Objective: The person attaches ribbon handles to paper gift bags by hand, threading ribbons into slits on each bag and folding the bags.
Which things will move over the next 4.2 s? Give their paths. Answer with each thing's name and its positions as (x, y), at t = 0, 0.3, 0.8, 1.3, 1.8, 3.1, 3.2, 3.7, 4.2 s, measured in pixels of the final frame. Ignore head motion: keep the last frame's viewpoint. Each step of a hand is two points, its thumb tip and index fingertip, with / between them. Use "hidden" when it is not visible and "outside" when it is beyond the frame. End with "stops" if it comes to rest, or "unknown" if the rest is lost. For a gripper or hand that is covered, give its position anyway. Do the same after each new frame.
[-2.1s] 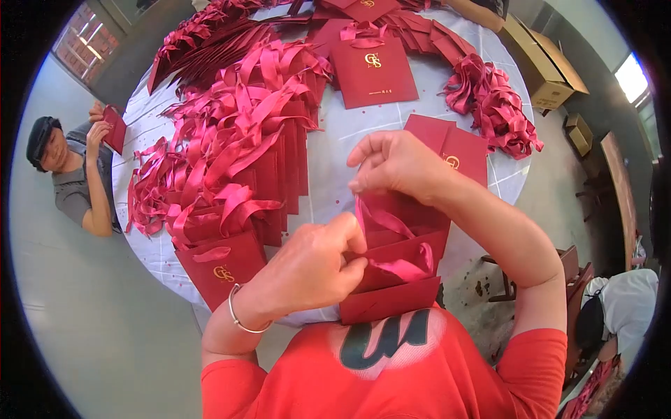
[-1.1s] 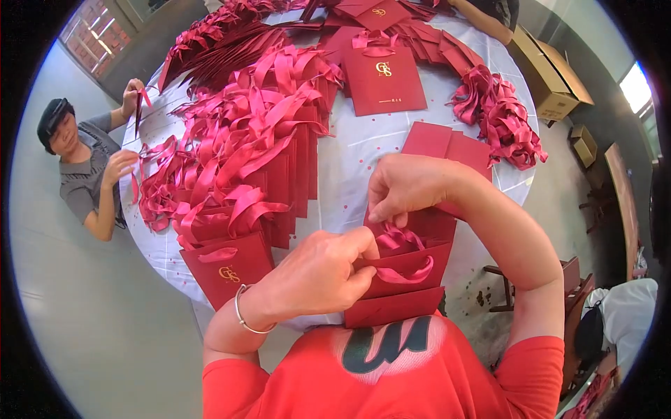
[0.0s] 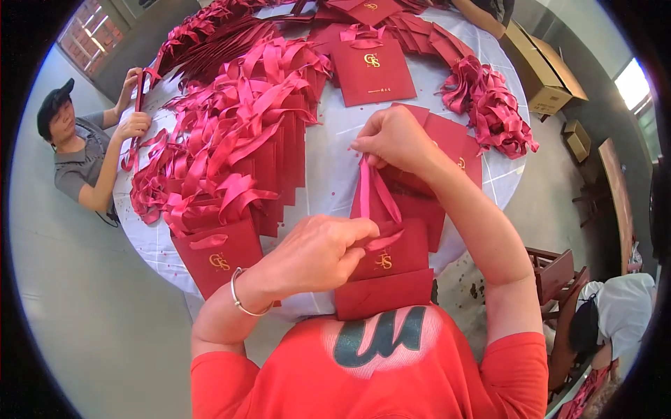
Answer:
red paper gift bag with gold logo: (384, 268) (385, 268) (396, 246) (417, 189) (392, 202) (379, 233) stops
pink satin ribbon: (372, 191) (372, 186) (380, 185) (376, 152) (356, 147) (364, 160) stops
left hand: (360, 254)/(374, 236) (357, 243)/(365, 226) (358, 215)/(360, 209) (352, 186)/(352, 167) (341, 178)/(338, 168) (355, 213)/(347, 197) (357, 215)/(347, 200) (358, 220)/(351, 203) (362, 216)/(349, 210)
right hand: (354, 145)/(361, 147) (371, 136)/(376, 135) (471, 250)/(465, 245) (473, 199)/(478, 175) (392, 254)/(367, 230) (485, 157)/(483, 150) (482, 157)/(482, 150) (472, 123)/(471, 119) (447, 80)/(443, 75)

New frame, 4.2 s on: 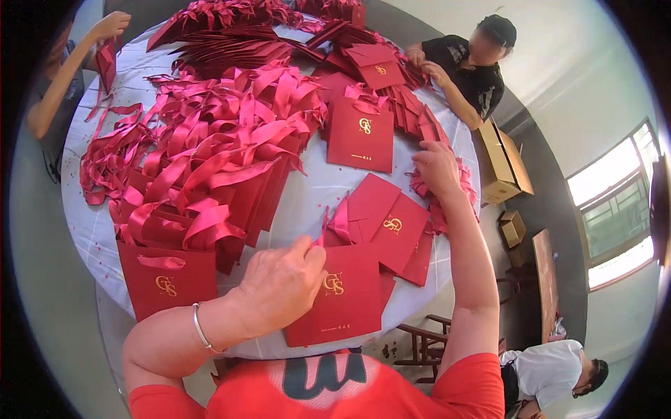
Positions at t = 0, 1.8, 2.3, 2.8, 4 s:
red paper gift bag with gold logo: (335, 294) (324, 316) (324, 314) (324, 314) (327, 320)
pink satin ribbon: (337, 222) (329, 232) (327, 235) (327, 235) (327, 245)
pink satin ribbon: (432, 178) (400, 254) (410, 252) (406, 249) (378, 294)
left hand: (322, 275)/(311, 266) (332, 282)/(337, 280) (331, 279)/(334, 277) (333, 280)/(333, 279) (342, 294)/(335, 282)
right hand: (420, 161)/(417, 156) (338, 318)/(336, 307) (346, 310)/(350, 301) (352, 292)/(361, 285) (356, 274)/(364, 276)

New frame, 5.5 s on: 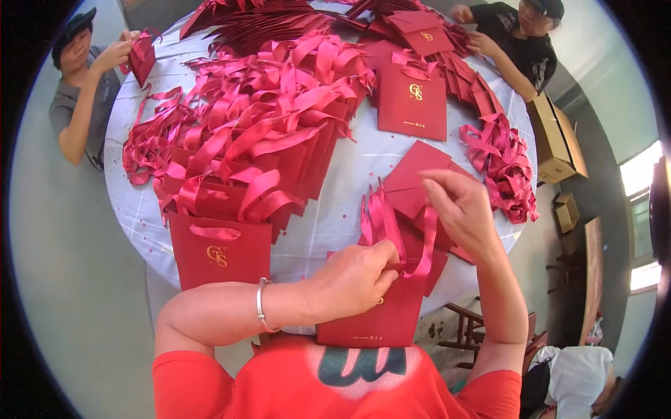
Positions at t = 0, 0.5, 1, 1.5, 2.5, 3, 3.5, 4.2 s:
pink satin ribbon: (428, 243) (427, 239) (422, 233) (438, 238) (415, 294) (415, 297) (415, 299) (406, 301)
left hand: (395, 273)/(391, 261) (395, 270)/(391, 258) (395, 267)/(387, 262) (396, 265)/(385, 268) (373, 252)/(382, 251) (358, 259)/(367, 261) (364, 266)/(370, 269) (359, 266)/(369, 269)
right hand: (427, 185)/(425, 180) (426, 201)/(450, 207) (421, 243)/(428, 256) (433, 267)/(441, 249) (404, 256)/(404, 247) (408, 255)/(408, 245) (409, 256)/(409, 247) (392, 266)/(401, 259)

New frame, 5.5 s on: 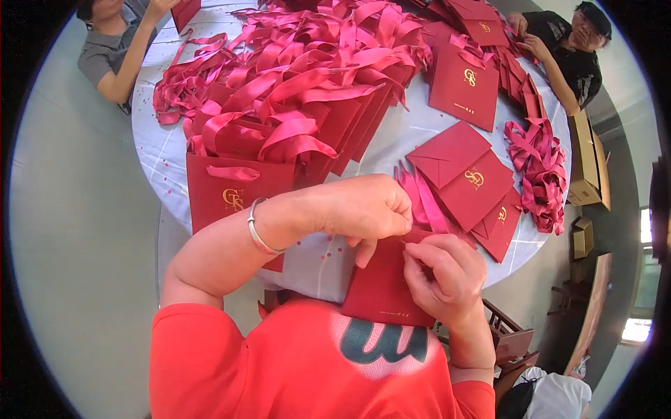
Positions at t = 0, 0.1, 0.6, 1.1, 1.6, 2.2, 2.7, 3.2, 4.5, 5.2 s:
red paper gift bag with gold logo: (393, 279) (393, 278) (392, 283) (403, 279) (408, 281) (413, 284) (412, 283) (415, 282) (405, 270) (463, 199)
pink satin ribbon: (421, 199) (421, 198) (417, 191) (413, 187) (407, 181) (407, 200) (404, 199) (410, 193) (423, 197) hidden
pink satin ribbon: hidden hidden hidden (441, 271) (440, 285) (422, 282) (422, 275) (420, 262) (423, 235) (503, 172)
left hand: (406, 228)/(391, 239) (406, 228)/(392, 239) (391, 229)/(392, 243) (395, 233)/(394, 230) (391, 245)/(390, 233) (386, 255)/(416, 245) (400, 256)/(408, 252) (395, 246)/(400, 239) (388, 212)/(391, 205) (395, 145)/(393, 117)
right hand: (413, 253)/(415, 249) (413, 251)/(415, 248) (407, 243)/(412, 240) (418, 227)/(418, 219) (398, 237)/(389, 218) (406, 188)/(414, 178) (399, 186)/(406, 179) (408, 171)/(416, 162) (440, 241)/(456, 220) (516, 195)/(530, 190)

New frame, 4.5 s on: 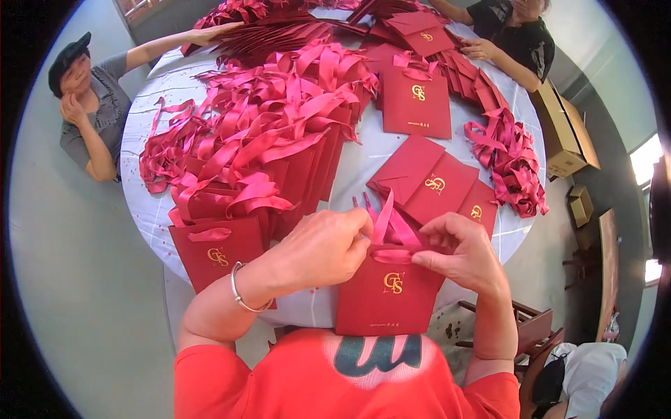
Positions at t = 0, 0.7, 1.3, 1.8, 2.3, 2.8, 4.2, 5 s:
red paper gift bag with gold logo: (388, 289) (423, 214) (416, 101) (406, 101) (406, 107) stops
pink satin ribbon: (394, 255) (454, 179) (426, 72) (411, 69) (410, 76) stops
red gift bag with pink handles: (219, 257) (219, 257) (219, 257) (219, 257) (219, 257) (219, 243) (212, 245) (212, 245)
left hand: (359, 241)/(362, 234) (348, 182)/(343, 158) (381, 221)/(374, 200) (392, 245)/(394, 232) (385, 356)/(391, 339) (390, 397)/(401, 377) (397, 299)/(395, 296) (393, 232)/(385, 196)
right hand: (416, 256)/(428, 233) (474, 196)/(487, 187) (444, 80)/(450, 67) (417, 125)/(440, 94) (369, 207)/(367, 173) (281, 266)/(249, 223) (405, 224)/(418, 176) (406, 200)/(418, 174)

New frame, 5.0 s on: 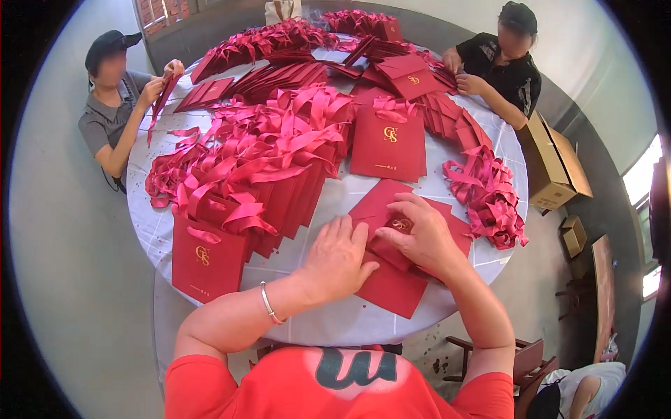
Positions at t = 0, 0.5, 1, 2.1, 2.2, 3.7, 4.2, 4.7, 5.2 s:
red paper gift bag with gold logo: (396, 220) (394, 228) (339, 322) (360, 306) (359, 306) (349, 311) stops
pink satin ribbon: hidden hidden hidden (451, 170) (450, 170) (381, 285) (402, 252) stops
left hand: (370, 261)/(363, 227) (363, 245)/(367, 222) (359, 255)/(371, 240) (363, 280)/(355, 273) (363, 280)/(356, 274) (374, 264)/(373, 264) (358, 279)/(363, 276) (365, 285)/(373, 283) (366, 284)/(373, 287)
right hand: (382, 232)/(395, 209) (404, 215)/(407, 188) (351, 323)/(326, 308) (447, 180)/(454, 173) (446, 180)/(454, 173) (388, 235)/(388, 237) (410, 292)/(407, 280) (388, 299)/(384, 289) (392, 293)/(395, 285)

